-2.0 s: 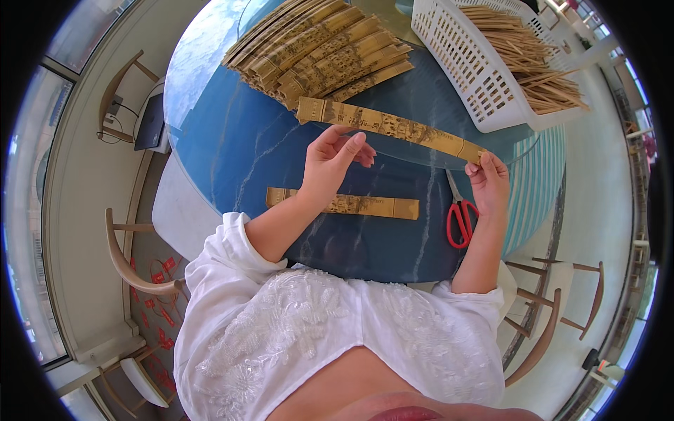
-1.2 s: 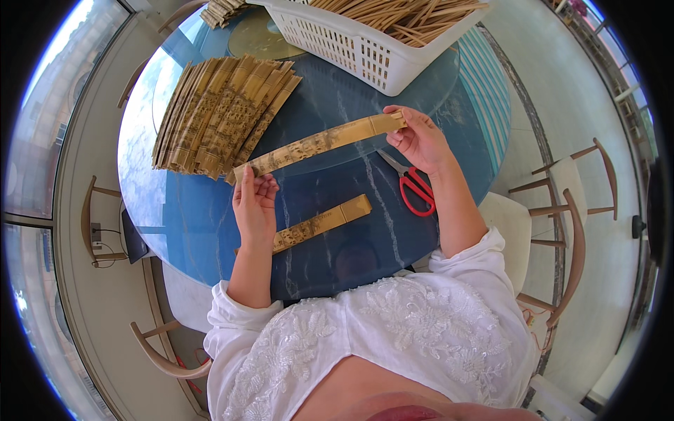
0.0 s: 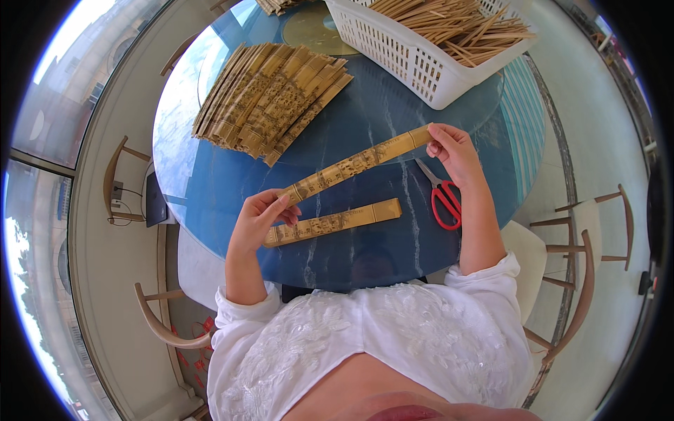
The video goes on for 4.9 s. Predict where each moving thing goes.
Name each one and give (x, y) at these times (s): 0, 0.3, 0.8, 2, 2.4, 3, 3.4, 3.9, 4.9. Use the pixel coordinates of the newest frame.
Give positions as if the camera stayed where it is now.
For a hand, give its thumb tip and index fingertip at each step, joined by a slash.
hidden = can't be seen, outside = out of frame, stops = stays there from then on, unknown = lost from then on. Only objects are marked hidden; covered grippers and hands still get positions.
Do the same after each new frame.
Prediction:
gold printed paper chopstick sleeve: (356, 164) (299, 118) (265, 95) hidden hidden hidden hidden hidden hidden
pair of wooden chopsticks: hidden hidden hidden hidden hidden hidden hidden (444, 47) (383, 221)
left hand: (285, 195)/(295, 197) (242, 171)/(254, 167) (235, 135)/(237, 128) (328, 236)/(326, 216) (330, 235)/(329, 217) (329, 240)/(326, 220) (330, 237)/(325, 218) (331, 234)/(325, 216) (335, 268)/(342, 266)
right hand: (432, 126)/(422, 128) (428, 126)/(416, 120) (419, 132)/(408, 131) (443, 87)/(430, 73) (430, 16)/(422, 8) (425, 50)/(422, 46) (439, 17)/(434, 15) (501, 73)/(488, 47) (392, 222)/(369, 210)

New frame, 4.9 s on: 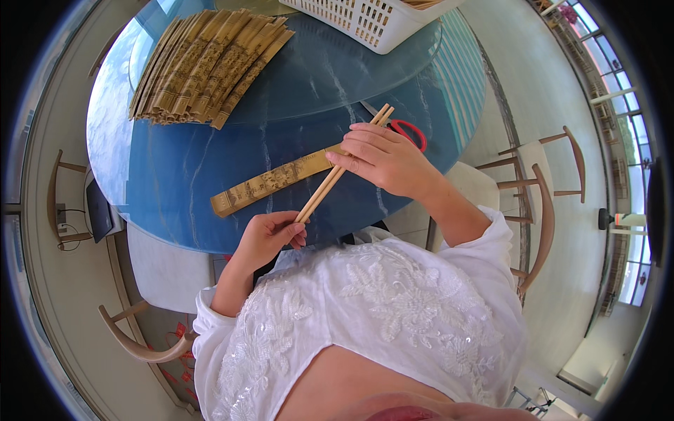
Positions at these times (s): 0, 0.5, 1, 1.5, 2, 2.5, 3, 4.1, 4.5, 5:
gold printed paper chopstick sleeve: (286, 175) (286, 175) (286, 175) (272, 180) (267, 184) (265, 185) (266, 180) (266, 178) (265, 183) (267, 177)
pair of wooden chopsticks: (343, 164) (370, 143) (387, 148) (381, 154) stops
left hand: (300, 224)/(307, 222) (350, 208)/(360, 209) (291, 181)/(284, 159) (266, 195)/(260, 176) (309, 176)/(309, 164) (318, 166)/(317, 158) (319, 162)/(316, 159) (319, 170)/(318, 163) (321, 172)/(318, 163) (302, 158)/(299, 153)
right hand: (355, 162)/(331, 151) (376, 147)/(349, 120) (387, 156)/(379, 133) (383, 160)/(372, 145) (386, 162)/(376, 147) (386, 163)/(376, 148) (385, 163)/(374, 150) (386, 165)/(370, 152) (384, 164)/(366, 151) (379, 162)/(360, 150)

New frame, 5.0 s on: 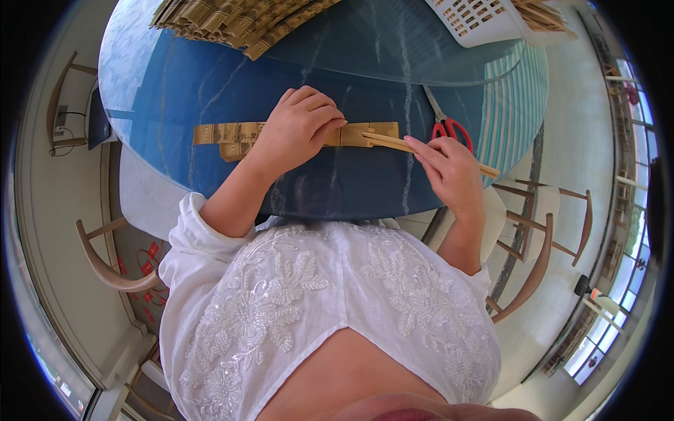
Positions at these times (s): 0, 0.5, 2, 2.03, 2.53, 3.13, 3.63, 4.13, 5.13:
gold printed paper chopstick sleeve: (295, 133) (294, 130) (305, 91) (306, 91) (294, 85) (309, 91) (291, 80) (267, 116) (318, 162)
pair of wooden chopsticks: (431, 153) (431, 153) (405, 132) (405, 132) (404, 132) (404, 134) (399, 110) (376, 123) hidden
left hand: (340, 123)/(340, 117) (345, 132)/(343, 127) (330, 103)/(344, 95) (329, 102)/(343, 93) (326, 98)/(341, 85) (332, 108)/(343, 105) (304, 91)/(319, 92) (284, 125)/(303, 123) (270, 165)/(262, 135)
right hand: (421, 158)/(408, 138) (411, 158)/(398, 139) (404, 142)/(405, 117) (404, 142)/(405, 116) (402, 143)/(407, 113) (400, 146)/(406, 114) (474, 143)/(467, 138) (463, 138)/(454, 130) (441, 140)/(434, 132)

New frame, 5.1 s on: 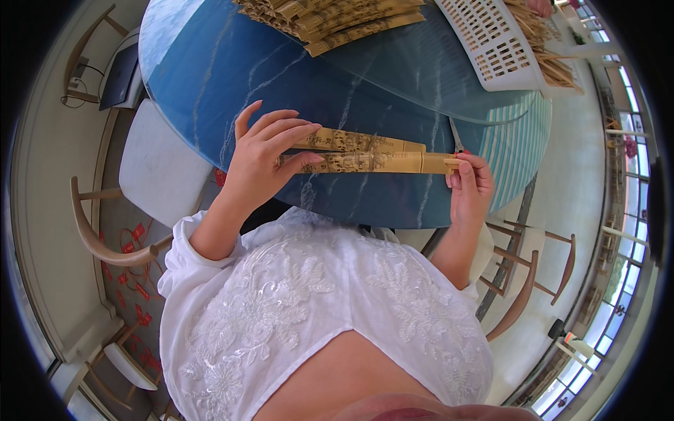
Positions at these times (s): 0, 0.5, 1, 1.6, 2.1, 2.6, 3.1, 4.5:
gold printed paper chopstick sleeve: (360, 162) (376, 150) (377, 147) (377, 139) (341, 108) outside hidden hidden
left hand: (313, 156)/(313, 125) (329, 164)/(340, 133) (340, 159)/(352, 127) (328, 146)/(344, 119) (299, 116)/(310, 87) outside (348, 149)/(359, 126) (348, 154)/(353, 136)
right hand: (464, 162)/(458, 155) (483, 163)/(480, 156) (485, 164)/(486, 158) (441, 161)/(467, 147) (437, 150)/(441, 136) (427, 156)/(426, 145) (526, 93)/(534, 83) (506, 48)/(502, 52)

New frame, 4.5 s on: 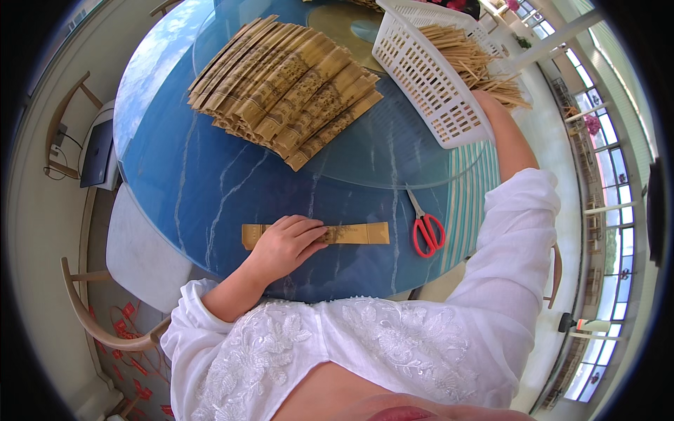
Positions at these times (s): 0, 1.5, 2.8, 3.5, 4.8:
pair of wooden chopsticks: hidden (391, 214) (382, 239) (395, 227) (431, 253)
left hand: (323, 246)/(325, 230) (329, 272)/(334, 265) (335, 295)/(343, 289) (354, 300)/(358, 296) (376, 235)/(379, 229)
right hand: (456, 98)/(452, 102) (371, 233)/(368, 220) (384, 235)/(379, 228) (411, 247)/(415, 214) (436, 262)/(434, 246)

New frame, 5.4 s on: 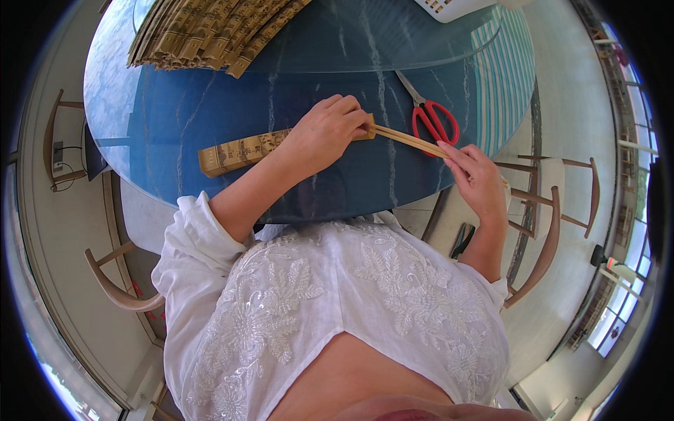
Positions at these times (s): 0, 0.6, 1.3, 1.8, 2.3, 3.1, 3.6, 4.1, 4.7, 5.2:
gold printed paper chopstick sleeve: (285, 141) (285, 142) (285, 140) (287, 139) (287, 137) (287, 137) (285, 137) (289, 62) (280, 64) (274, 39)
pair of wooden chopsticks: (440, 152) (441, 151) (442, 153) (429, 146) (429, 142) (430, 141) (420, 134) (394, 94) (393, 121) (355, 124)
left hand: (363, 131)/(364, 125) (363, 132)/(361, 126) (367, 139)/(363, 131) (348, 130)/(347, 118) (351, 134)/(354, 118) (353, 130)/(351, 126) (354, 136)/(352, 130) (336, 118)/(327, 110) (350, 119)/(351, 111) (296, 75)/(294, 89)
right hand: (448, 161)/(441, 142) (450, 162)/(441, 142) (450, 160)/(439, 140) (439, 154)/(428, 136) (442, 152)/(431, 133) (444, 151)/(432, 133) (431, 142)/(416, 126) (416, 113)/(408, 88) (388, 130)/(386, 101) (379, 168)/(362, 155)

